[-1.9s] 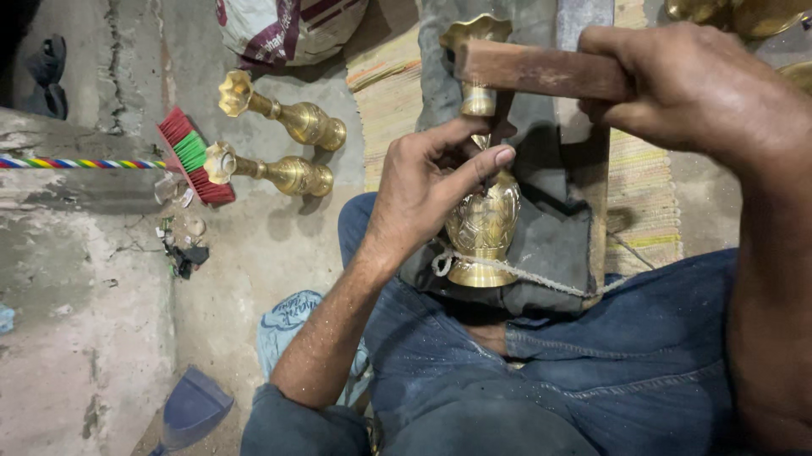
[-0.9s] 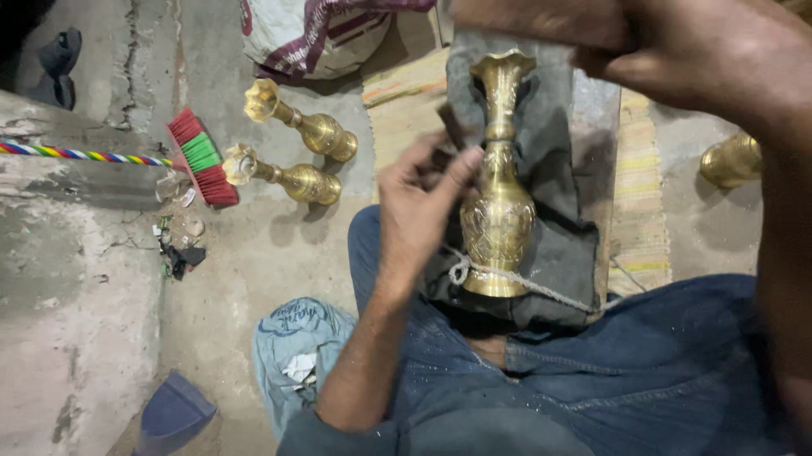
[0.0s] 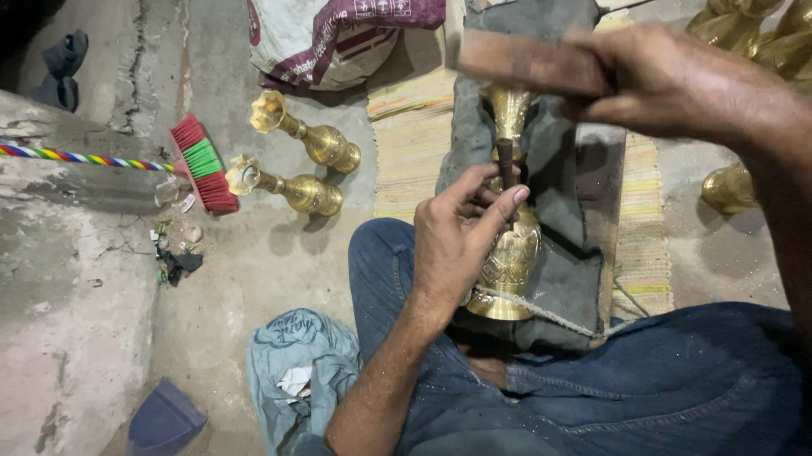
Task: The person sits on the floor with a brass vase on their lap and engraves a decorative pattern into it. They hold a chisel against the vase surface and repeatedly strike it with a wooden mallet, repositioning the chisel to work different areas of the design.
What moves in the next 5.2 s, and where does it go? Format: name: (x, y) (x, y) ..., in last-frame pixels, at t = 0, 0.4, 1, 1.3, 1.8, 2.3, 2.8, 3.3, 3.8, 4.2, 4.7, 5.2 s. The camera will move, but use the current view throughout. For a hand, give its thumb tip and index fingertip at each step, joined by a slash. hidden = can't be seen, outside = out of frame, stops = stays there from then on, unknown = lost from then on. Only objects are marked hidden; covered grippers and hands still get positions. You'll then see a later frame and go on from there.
wooden mallet block: (533, 63) (540, 66) (556, 60) (535, 111) (530, 102) (535, 62) (530, 109) (534, 75) (526, 112) (533, 64) (527, 114) (532, 111)
right hand: (581, 122)/(588, 93) (589, 123)/(592, 91) (597, 109)/(602, 73) (602, 126)/(581, 75) (594, 112)/(582, 77) (583, 124)/(580, 79) (590, 120)/(576, 73) (588, 120)/(596, 96) (591, 130)/(574, 86) (582, 128)/(581, 100) (596, 122)/(586, 90) (589, 114)/(575, 83)

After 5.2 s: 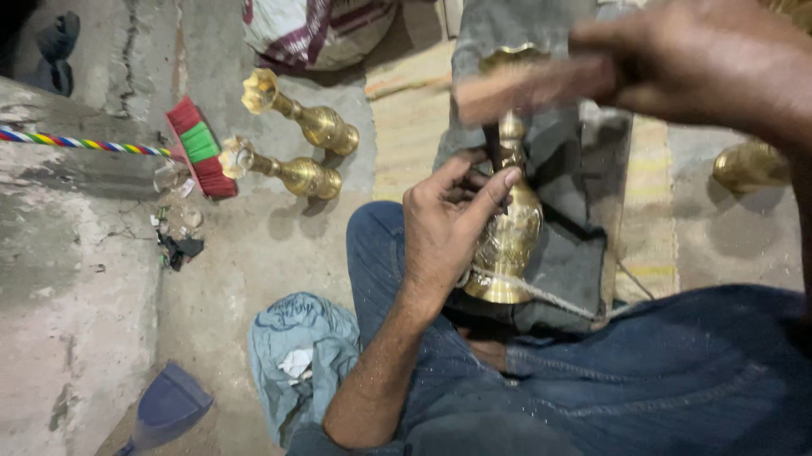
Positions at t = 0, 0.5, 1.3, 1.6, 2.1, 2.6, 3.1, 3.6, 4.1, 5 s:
wooden mallet block: (535, 87) (530, 93) (547, 25) (540, 92) (536, 91) (536, 61) (532, 76) (532, 105) (528, 87) (538, 56)
right hand: (595, 90)/(581, 57) (610, 100)/(603, 65) (584, 81)/(592, 43) (613, 104)/(612, 72) (618, 104)/(610, 73) (590, 98)/(600, 69) (596, 101)/(595, 79) (610, 106)/(605, 73) (580, 111)/(570, 77) (591, 105)/(602, 75)

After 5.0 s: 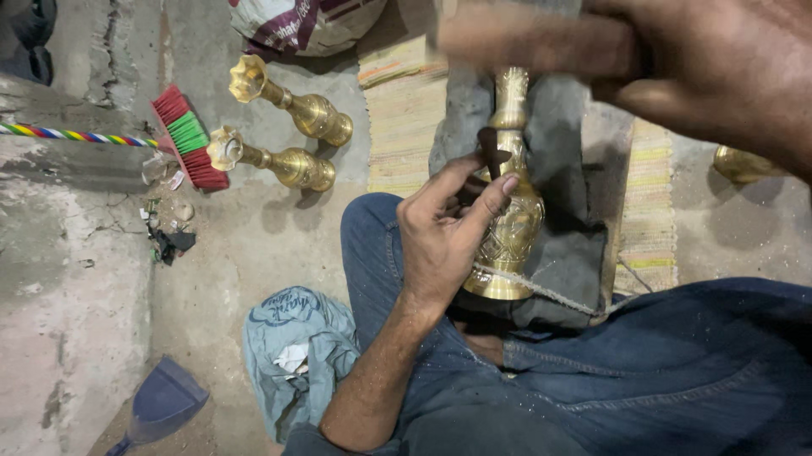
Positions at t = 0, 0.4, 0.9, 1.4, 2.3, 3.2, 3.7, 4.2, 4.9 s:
wooden mallet block: (538, 41) (518, 81) (517, 61) (520, 119) (512, 128) (506, 100) (510, 144) (500, 131) (499, 99)
dark metal chisel: (492, 160) (491, 162) (487, 163) (491, 180) (487, 186) (482, 184) (488, 197) (484, 191) (480, 190)
left hand: (511, 184)/(491, 158) (508, 188)/(490, 163) (505, 189)/(492, 161) (507, 195)/(489, 163) (503, 205)/(488, 171) (502, 208)/(491, 177) (503, 214)/(492, 187) (500, 213)/(489, 181) (500, 216)/(487, 181)
right hand: (592, 93)/(604, 60) (582, 98)/(575, 56) (583, 114)/(594, 71) (593, 104)/(603, 64) (584, 118)/(598, 83) (576, 134)/(589, 94) (588, 113)/(585, 77) (585, 129)/(592, 89) (579, 145)/(590, 102)

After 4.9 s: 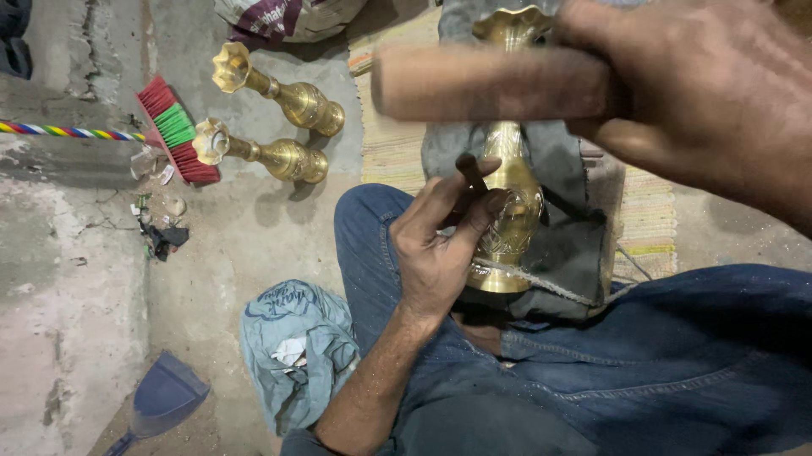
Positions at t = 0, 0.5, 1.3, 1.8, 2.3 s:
wooden mallet block: (492, 84) (506, 134) (527, 89) (527, 153) (540, 169)
left hand: (495, 205)/(482, 170) (498, 207)/(486, 179) outside/(544, 455) unknown
right hand: (576, 130)/(586, 85) (585, 105)/(582, 64) (555, 159)/(574, 107) (514, 217)/(552, 169) (525, 218)/(575, 175)

